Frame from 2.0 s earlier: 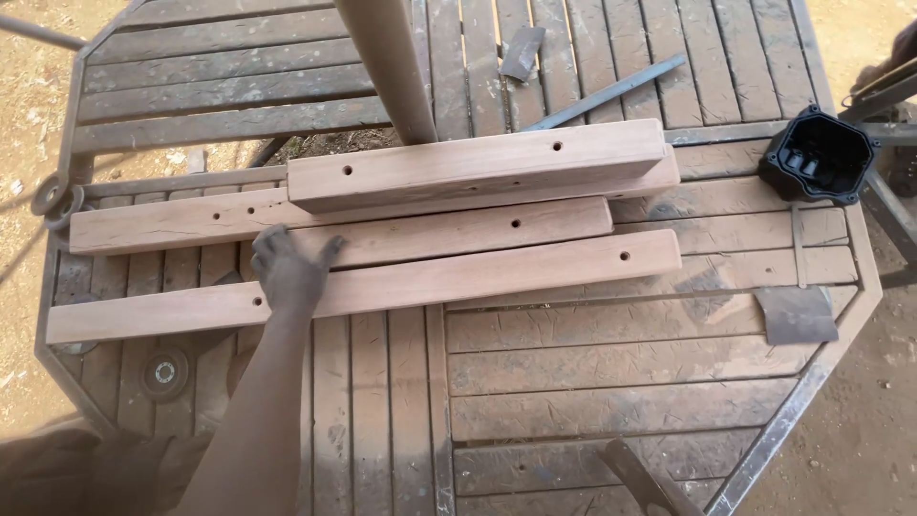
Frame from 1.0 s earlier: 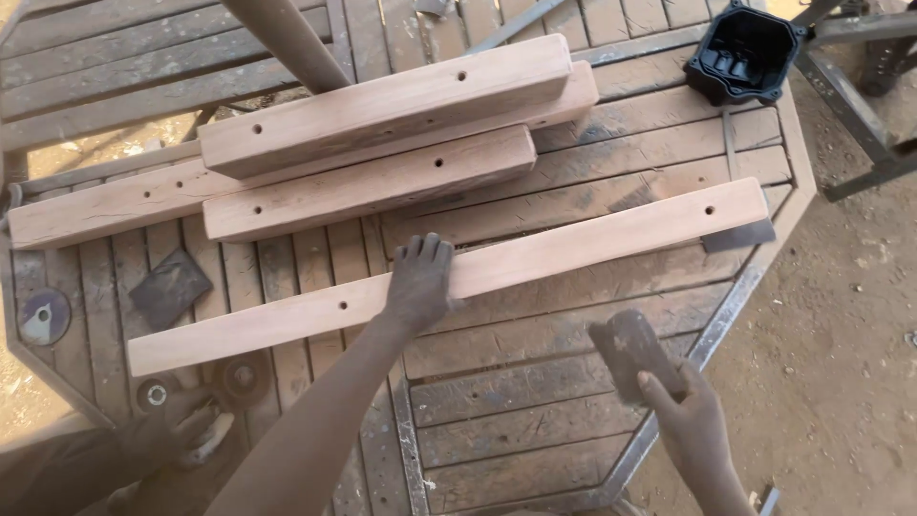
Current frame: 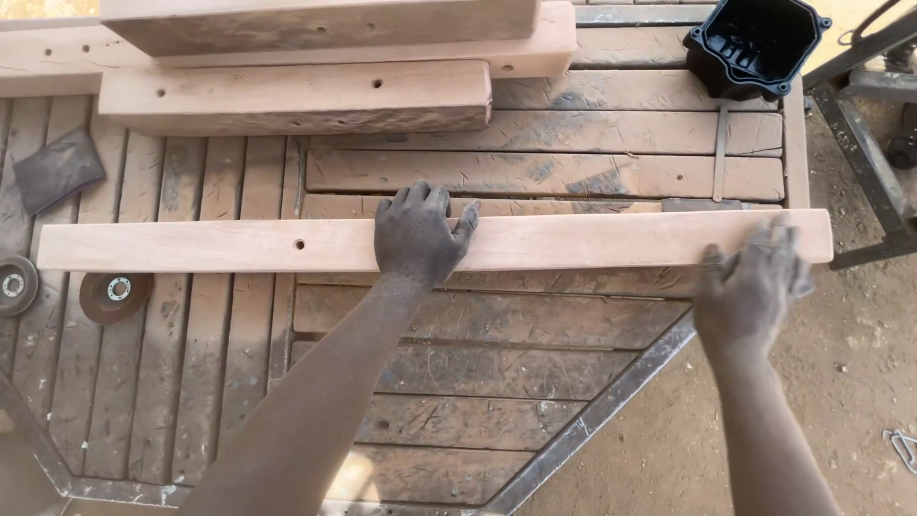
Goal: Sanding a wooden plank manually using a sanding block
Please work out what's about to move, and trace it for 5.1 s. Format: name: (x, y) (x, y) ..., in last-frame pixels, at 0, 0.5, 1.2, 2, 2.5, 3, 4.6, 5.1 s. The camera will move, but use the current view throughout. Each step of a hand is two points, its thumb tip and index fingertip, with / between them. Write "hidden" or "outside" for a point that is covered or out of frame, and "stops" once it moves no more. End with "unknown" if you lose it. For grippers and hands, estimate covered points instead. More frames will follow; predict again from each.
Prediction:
long narrow wooden plank: (436, 244) (456, 251) (230, 339) (218, 336) (223, 332) (219, 328) (225, 331) (129, 272)
dark folded sandpaper pad: (774, 269) (583, 281) (304, 379) (498, 407) (527, 405) (518, 406) hidden hidden
left hand: (475, 206)/(444, 214) (501, 291)/(477, 222) (230, 320)/(224, 315) (222, 296)/(226, 305) (230, 291)/(233, 305) (235, 286)/(233, 299) (210, 286)/(200, 302) (124, 231)/(106, 242)
right hand: (707, 241)/(761, 219) (556, 297)/(558, 245) (281, 397)/(273, 364) (476, 409)/(480, 370) (505, 410)/(518, 374) (501, 410)/(507, 372) unknown

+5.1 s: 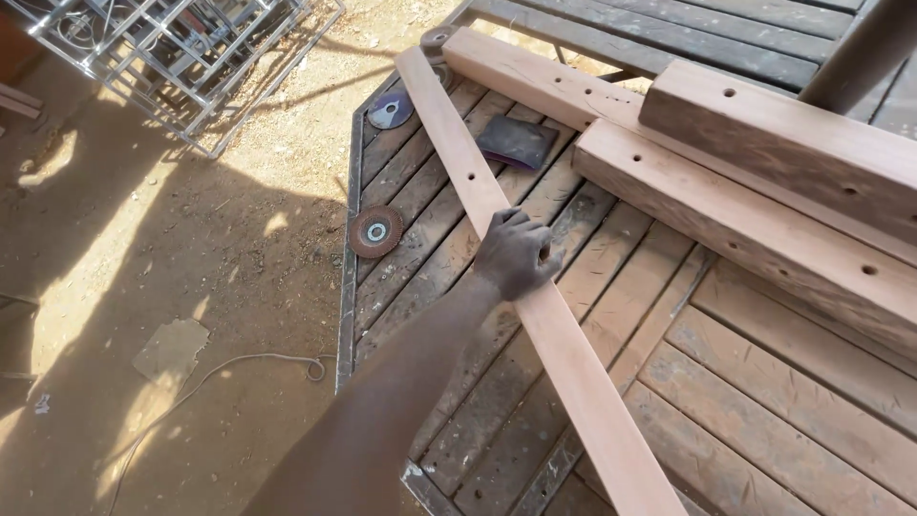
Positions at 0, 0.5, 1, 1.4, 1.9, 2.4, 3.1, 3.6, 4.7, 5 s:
long narrow wooden plank: (527, 284) (479, 217) (476, 256) (480, 253) (469, 226) (482, 240) (490, 256) (482, 245) (477, 237) (484, 240)
dark folded sandpaper pad: hidden (593, 512) (556, 470) (578, 491) (570, 463) (586, 478) (540, 403) (544, 435) (578, 486) (558, 385)
left hand: (562, 257)/(541, 256) (495, 188)/(472, 167) (522, 278)/(468, 256) (501, 270)/(462, 270) (494, 265)/(461, 263) (490, 271)/(467, 268) stops

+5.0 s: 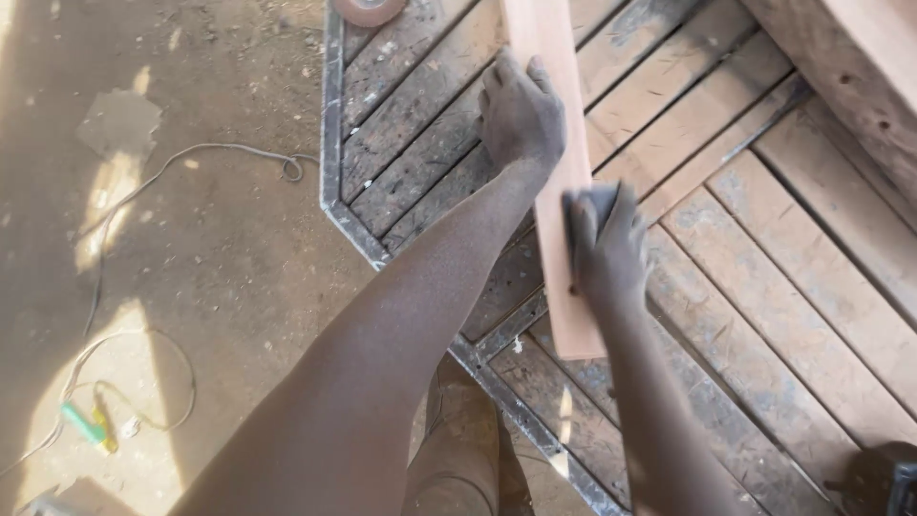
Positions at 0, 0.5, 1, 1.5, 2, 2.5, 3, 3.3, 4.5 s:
long narrow wooden plank: (537, 11) (528, 2) outside outside outside outside (501, 5) outside outside
dark folded sandpaper pad: (595, 222) (580, 231) (584, 202) (549, 5) (563, 96) (553, 49) (547, 265) (524, 73) outside
left hand: (528, 68)/(500, 56) (528, 67)/(499, 56) (523, 61)/(498, 62) (505, 53)/(513, 68) (505, 47)/(514, 62) (507, 62)/(506, 64) (496, 171)/(491, 133) (494, 159)/(493, 121) outside
right hand: (576, 211)/(620, 193) (564, 213)/(609, 199) (572, 183)/(609, 173) outside (536, 54)/(582, 49) (531, 22)/(580, 3) (511, 238)/(571, 206) (492, 64)/(551, 40) outside

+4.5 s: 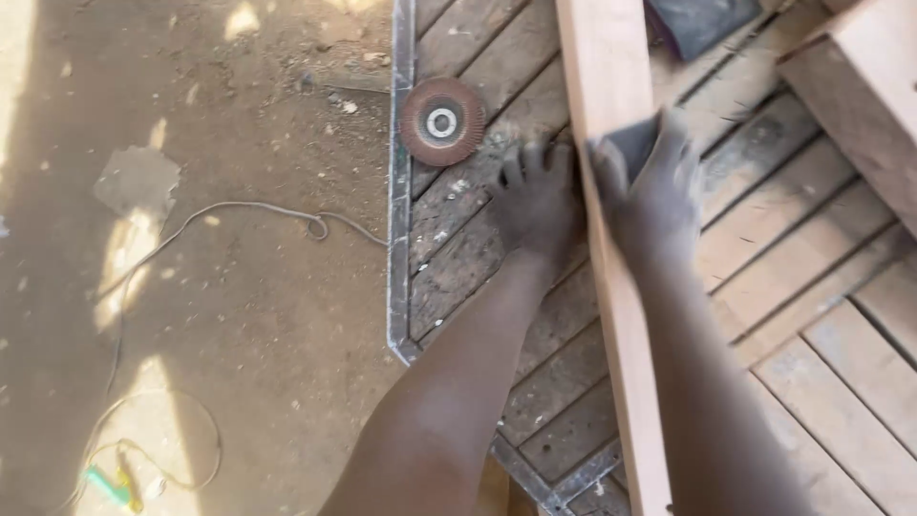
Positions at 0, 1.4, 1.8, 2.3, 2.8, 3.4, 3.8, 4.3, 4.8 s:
dark folded sandpaper pad: (630, 161) (648, 290) (642, 311) (638, 308) (635, 241) (640, 271) (650, 289) (626, 142) (661, 255)
left hand: (555, 173)/(550, 155) (546, 146)/(535, 120) (544, 141)/(534, 131) (543, 143)/(534, 131) (543, 143)/(531, 128) (540, 143)/(531, 127) stops
right hand: (594, 163)/(654, 128) (631, 256)/(675, 242) (624, 280)/(681, 251) (624, 275)/(666, 257) (616, 215)/(662, 202) (624, 235)/(665, 224) (629, 270)/(679, 247) (613, 138)/(651, 121) (657, 244)/(687, 211)

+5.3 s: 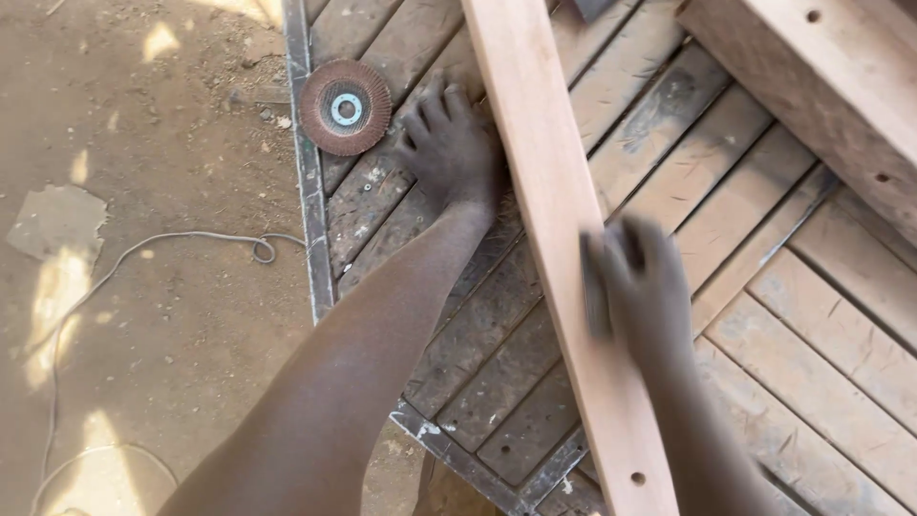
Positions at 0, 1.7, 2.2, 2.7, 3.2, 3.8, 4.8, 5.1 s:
dark folded sandpaper pad: (610, 272) (577, 166) (577, 166) (577, 166) (577, 166) (553, 131) (563, 139) outside
left hand: (463, 112)/(453, 84) (471, 93)/(458, 72) (465, 96)/(454, 59) (464, 80)/(448, 50) (468, 87)/(449, 60) (468, 114)/(452, 91) (457, 109)/(443, 85) (458, 115)/(438, 82)
right hand: (594, 238)/(610, 233) outside outside outside outside (543, 136)/(587, 70) (516, 87)/(568, 80) outside

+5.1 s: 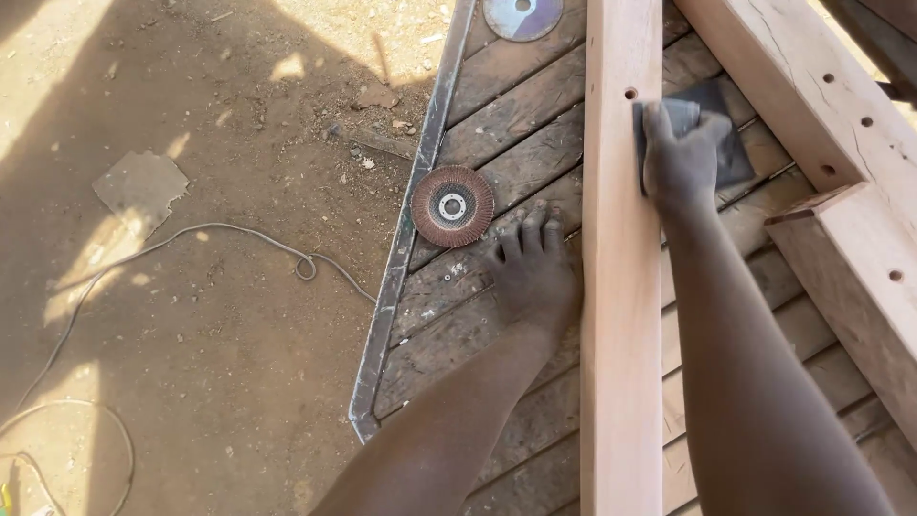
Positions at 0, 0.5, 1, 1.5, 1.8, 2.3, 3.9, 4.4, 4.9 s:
dark folded sandpaper pad: (663, 136) (667, 165) (669, 253) (655, 313) (651, 260) (683, 192) (609, 218) (616, 173) (596, 193)
right hand: (648, 104)/(686, 119) (654, 135)/(708, 115) (664, 222)/(681, 232) (643, 276)/(678, 274) (644, 231)/(679, 233) (674, 154)/(694, 164) (571, 164)/(646, 144) (571, 117)/(644, 118) (571, 121)/(641, 116)

